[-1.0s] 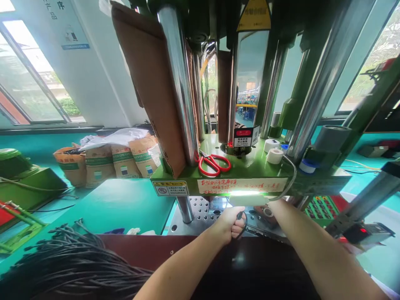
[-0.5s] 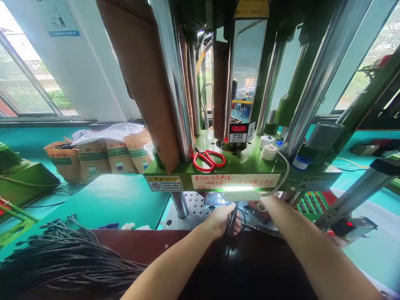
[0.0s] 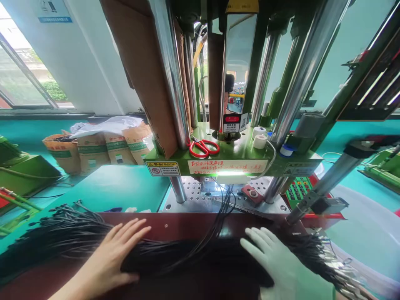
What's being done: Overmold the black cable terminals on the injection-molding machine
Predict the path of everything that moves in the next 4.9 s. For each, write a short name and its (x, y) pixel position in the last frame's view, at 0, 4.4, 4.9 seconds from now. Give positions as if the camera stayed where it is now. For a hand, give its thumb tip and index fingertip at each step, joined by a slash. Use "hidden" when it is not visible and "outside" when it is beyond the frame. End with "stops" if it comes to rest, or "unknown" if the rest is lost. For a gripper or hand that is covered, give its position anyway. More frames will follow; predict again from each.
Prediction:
large bundle of black cables: (159, 253) (152, 250) (172, 250)
left hand: (134, 277)/(151, 232) (36, 222)/(49, 221) (58, 231)/(72, 228)

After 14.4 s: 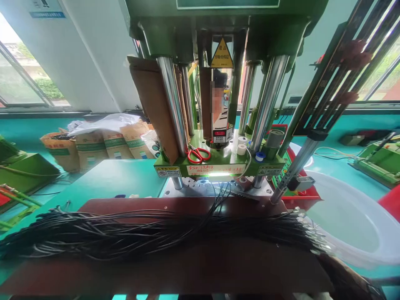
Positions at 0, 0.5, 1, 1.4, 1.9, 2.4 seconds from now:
small bunch of black cables with metal terminals: hidden hidden hidden hidden (256, 221) (274, 252)

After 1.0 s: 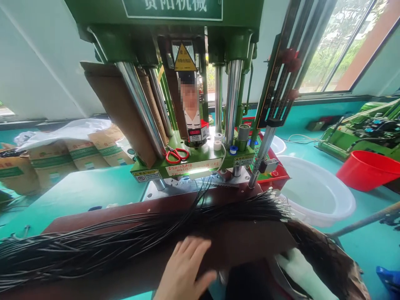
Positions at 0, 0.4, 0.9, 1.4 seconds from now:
small bunch of black cables with metal terminals: hidden hidden (235, 204) (247, 225)
left hand: (212, 275)/(209, 248) (228, 209)/(223, 207) (227, 202)/(225, 203) (228, 228)/(229, 226)
right hand: (278, 250)/(277, 250) (288, 267)/(281, 245) (291, 272)/(280, 250) (291, 222)/(270, 197)

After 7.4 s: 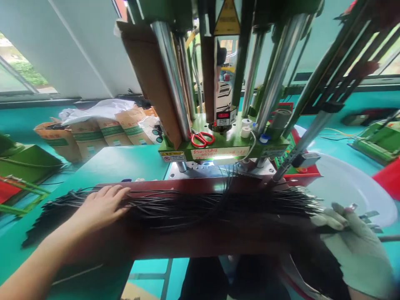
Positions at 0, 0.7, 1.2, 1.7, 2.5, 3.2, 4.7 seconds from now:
small bunch of black cables with metal terminals: (334, 223) (279, 251) (281, 254) (248, 217) (260, 221) (267, 223) (256, 217)
long metal fixture bar: hidden (262, 178) (262, 178) (262, 178) (278, 200) (276, 198) (269, 200)
left hand: (132, 206)/(135, 192) (295, 279)/(292, 282) (294, 247)/(296, 260) (259, 216)/(258, 224) (274, 220)/(262, 223) (282, 225)/(271, 227) (261, 209)/(259, 219)
right hand: (349, 209)/(351, 214) (273, 252)/(259, 249) (277, 236)/(252, 214) (256, 183)/(248, 176) (286, 223)/(285, 225) (285, 221)/(275, 207) (284, 218)/(272, 207)

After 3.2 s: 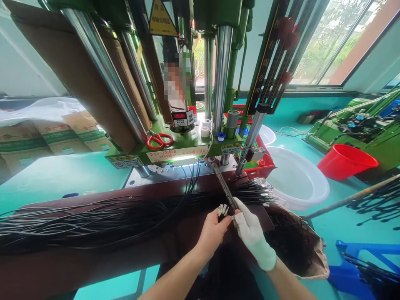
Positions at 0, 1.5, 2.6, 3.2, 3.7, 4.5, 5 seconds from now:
small bunch of black cables with metal terminals: (223, 216) (213, 211) (215, 214) (218, 217) (217, 220) (213, 217) (212, 217)
long metal fixture bar: (226, 191) (220, 193) (215, 201) (214, 203) (211, 207) stops
left hand: (235, 215)/(227, 219) (217, 204)/(217, 213) (213, 204)/(208, 214) (215, 209)/(212, 219) (212, 210)/(209, 221) (207, 209)/(206, 219) (208, 210)/(204, 221)
right hand: (238, 211)/(233, 199) (237, 208)/(231, 200) (235, 212)/(229, 204) (235, 213)/(228, 205) (232, 218)/(224, 207) stops

